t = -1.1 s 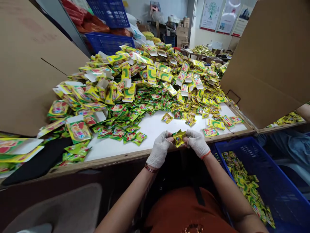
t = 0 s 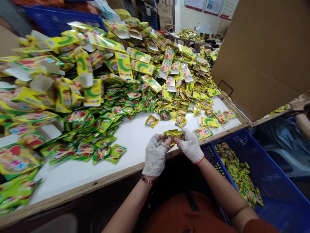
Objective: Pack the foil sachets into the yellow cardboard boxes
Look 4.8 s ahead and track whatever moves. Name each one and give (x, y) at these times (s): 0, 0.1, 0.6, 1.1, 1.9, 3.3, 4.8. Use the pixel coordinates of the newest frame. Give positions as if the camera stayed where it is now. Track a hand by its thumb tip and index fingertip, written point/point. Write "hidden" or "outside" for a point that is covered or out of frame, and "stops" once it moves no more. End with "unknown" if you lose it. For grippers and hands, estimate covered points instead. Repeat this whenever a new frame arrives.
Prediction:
bunch of yellow foil sachets: (172, 136) (174, 136) (224, 128) (215, 129) (206, 129) (178, 137) (167, 136)
small yellow cardboard box: (203, 133) (203, 133) (208, 132) (193, 130) hidden (173, 142) (168, 144)
left hand: (172, 138)/(165, 137) (174, 138)/(167, 137) (206, 133)/(206, 136) (186, 129)/(191, 129) unknown
right hand: (173, 138)/(175, 132) (175, 138)/(177, 130) (224, 124)/(222, 122) (219, 126)/(217, 124) (208, 127)/(207, 125) (178, 136)/(178, 136) (169, 133)/(167, 135)

